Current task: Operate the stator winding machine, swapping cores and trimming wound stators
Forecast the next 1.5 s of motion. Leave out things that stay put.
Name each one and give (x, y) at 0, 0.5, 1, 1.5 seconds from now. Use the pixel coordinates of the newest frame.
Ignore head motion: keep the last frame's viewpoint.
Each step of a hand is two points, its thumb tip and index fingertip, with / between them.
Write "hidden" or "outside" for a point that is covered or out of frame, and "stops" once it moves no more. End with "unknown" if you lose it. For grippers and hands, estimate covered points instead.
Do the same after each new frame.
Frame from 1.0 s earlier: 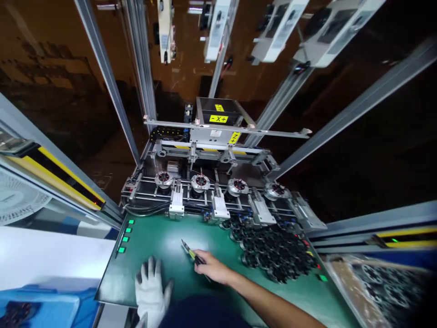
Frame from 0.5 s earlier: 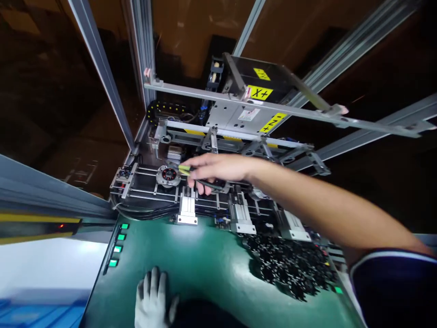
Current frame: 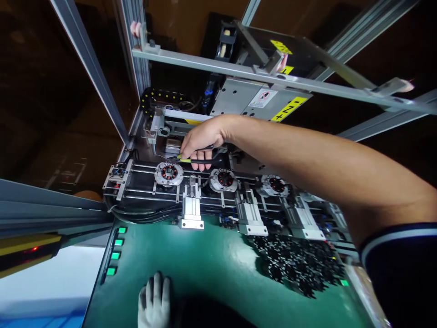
cutting pliers with green-black handles: (188, 160) (186, 162) (179, 163) (178, 164)
right hand: (179, 163)/(185, 165) (180, 162)/(184, 168) (172, 167)/(180, 168) (169, 164)/(175, 164)

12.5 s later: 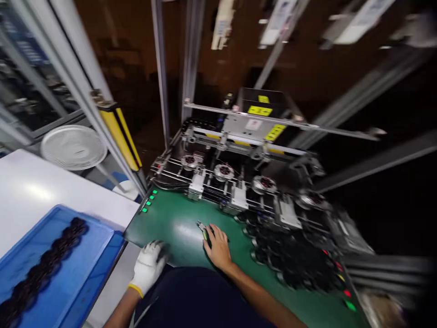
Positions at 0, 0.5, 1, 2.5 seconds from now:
cutting pliers with green-black handles: (204, 233) (228, 244) stops
copper-wound stator: (190, 159) (187, 160) hidden (175, 231)
copper-wound stator: (224, 170) (224, 170) (224, 170) (195, 230)
left hand: (164, 254)/(166, 245) (196, 169)/(189, 158) unknown
right hand: (206, 239)/(205, 229) (215, 252)/(215, 236) (218, 259)/(219, 242) (195, 240)/(195, 241)

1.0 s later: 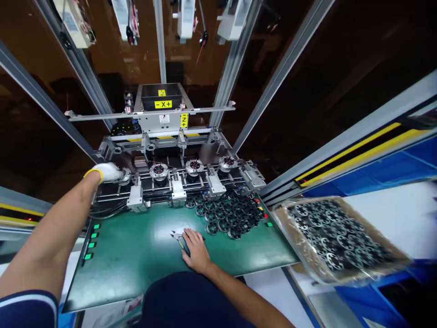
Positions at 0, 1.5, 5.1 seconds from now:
copper-wound stator: hidden (139, 251) (129, 266)
copper-wound stator: (159, 169) (155, 240) (142, 248)
right hand: (184, 252)/(181, 235) (156, 250)/(158, 251) unknown

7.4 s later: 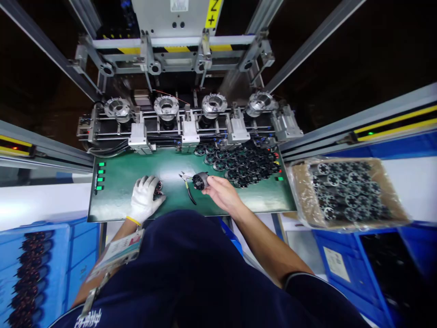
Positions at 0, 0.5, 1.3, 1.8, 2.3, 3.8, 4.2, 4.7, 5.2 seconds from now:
copper-wound stator: (158, 190) (146, 201) stops
black unwound stator core: (200, 181) (140, 134) (116, 103) stops
black unwound stator core: hidden hidden hidden hidden hidden (165, 93) (164, 100) stops
left hand: (164, 195)/(159, 180) (137, 201)/(133, 193) stops
right hand: (208, 178)/(201, 182) (142, 141)/(145, 141) (121, 111)/(125, 111) (122, 110)/(121, 110) (127, 135)/(114, 129) (167, 105)/(164, 102) (169, 108)/(165, 108) (169, 110)/(164, 109) (165, 141)/(155, 135)

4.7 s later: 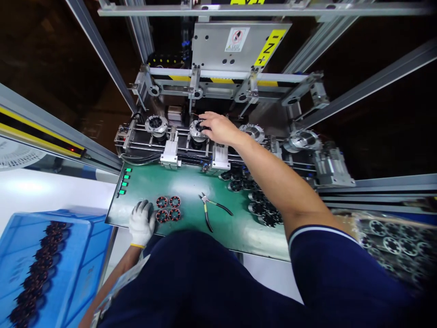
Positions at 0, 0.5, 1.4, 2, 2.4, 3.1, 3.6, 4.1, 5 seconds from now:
black unwound stator core: hidden hidden (238, 184) (267, 135) (254, 126) stops
right hand: (203, 132)/(198, 130) (196, 162)/(186, 154) (237, 192)/(232, 187) (262, 147)/(261, 144) (256, 135)/(251, 132) (255, 133)/(251, 130) (257, 138)/(250, 129) (252, 143)/(248, 133) (258, 217)/(253, 210)

